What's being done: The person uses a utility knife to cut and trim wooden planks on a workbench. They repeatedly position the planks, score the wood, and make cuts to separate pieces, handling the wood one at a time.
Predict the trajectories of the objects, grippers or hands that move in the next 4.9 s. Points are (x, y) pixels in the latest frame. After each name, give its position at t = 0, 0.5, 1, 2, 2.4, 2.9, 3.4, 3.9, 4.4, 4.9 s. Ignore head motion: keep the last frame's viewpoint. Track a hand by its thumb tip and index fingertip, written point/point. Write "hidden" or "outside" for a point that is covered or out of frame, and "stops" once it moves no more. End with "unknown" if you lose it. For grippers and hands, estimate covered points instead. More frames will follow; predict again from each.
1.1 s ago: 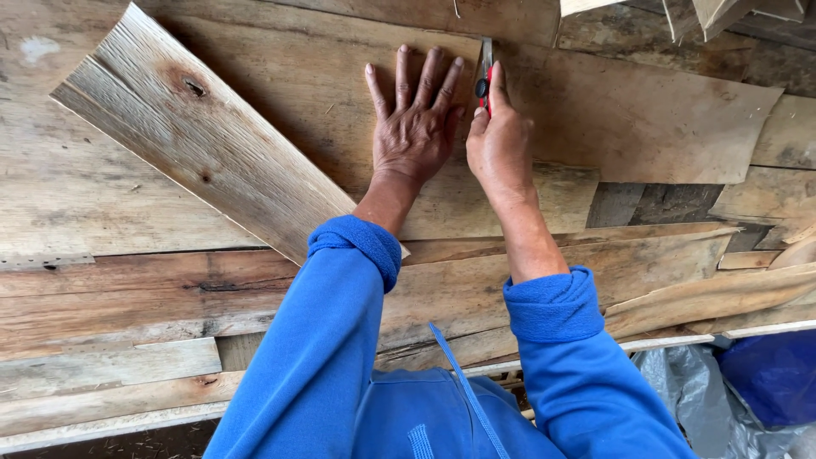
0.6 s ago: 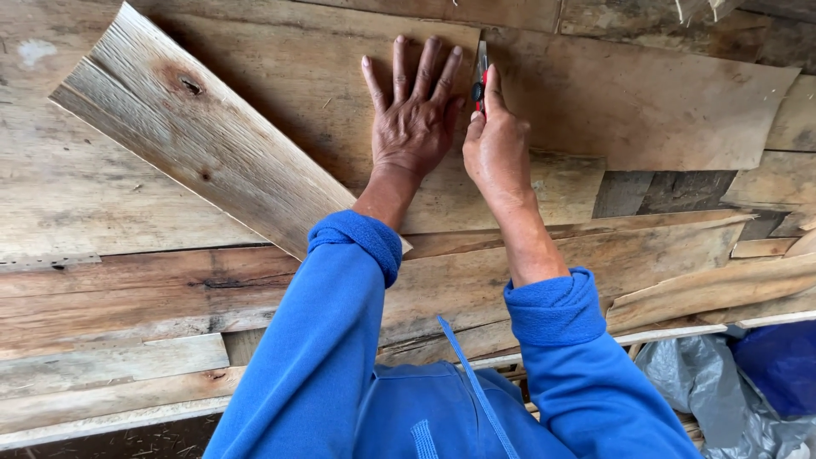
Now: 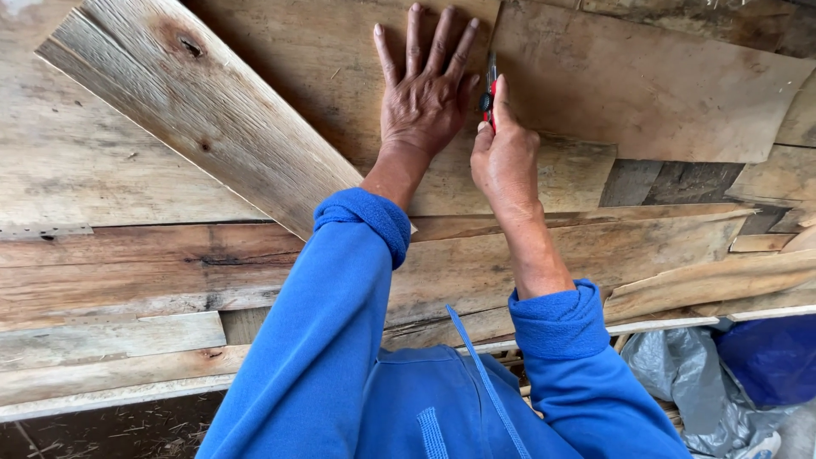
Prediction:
red utility knife: (490, 98) (482, 128) (478, 151) (478, 160) (469, 169) (470, 172) (457, 168) (576, 162) (573, 153) (573, 149)
left hand: (480, 74)/(478, 21) (476, 77)/(477, 22) (477, 78)/(477, 25) (488, 76)/(484, 20) (481, 82)/(479, 22) (480, 81)/(477, 24) (477, 85)/(476, 26) (472, 80)/(472, 26) (453, 80)/(445, 35) (459, 105)/(425, 66)
right hand: (488, 128)/(503, 76) (482, 162)/(496, 113) (476, 187)/(488, 143) (474, 189)/(494, 149) (461, 200)/(485, 162) (456, 199)/(488, 160) (451, 197)/(474, 162) (570, 180)/(568, 161) (568, 169)/(565, 165) (573, 174)/(564, 165)

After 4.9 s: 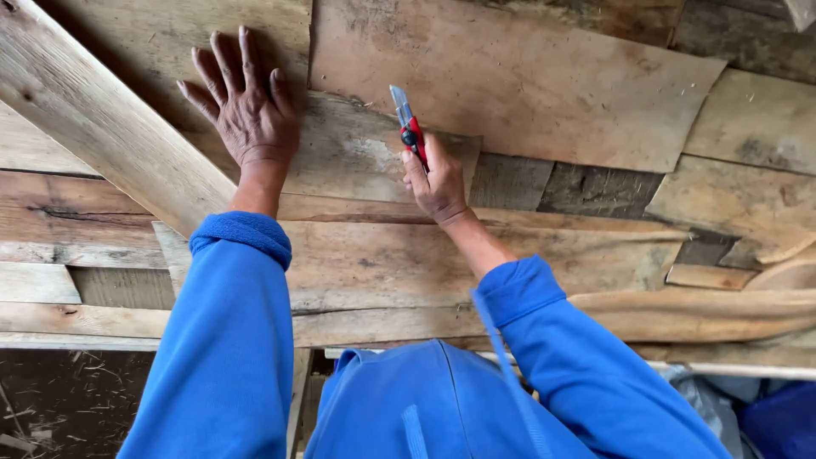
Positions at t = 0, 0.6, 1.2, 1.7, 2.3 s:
red utility knife: (412, 133) (403, 149) (374, 131) (366, 119) (383, 109)
right hand: (410, 158)/(409, 151) (406, 169)/(400, 156) (387, 148)/(369, 115) (374, 137)/(360, 98) (390, 130)/(378, 90)

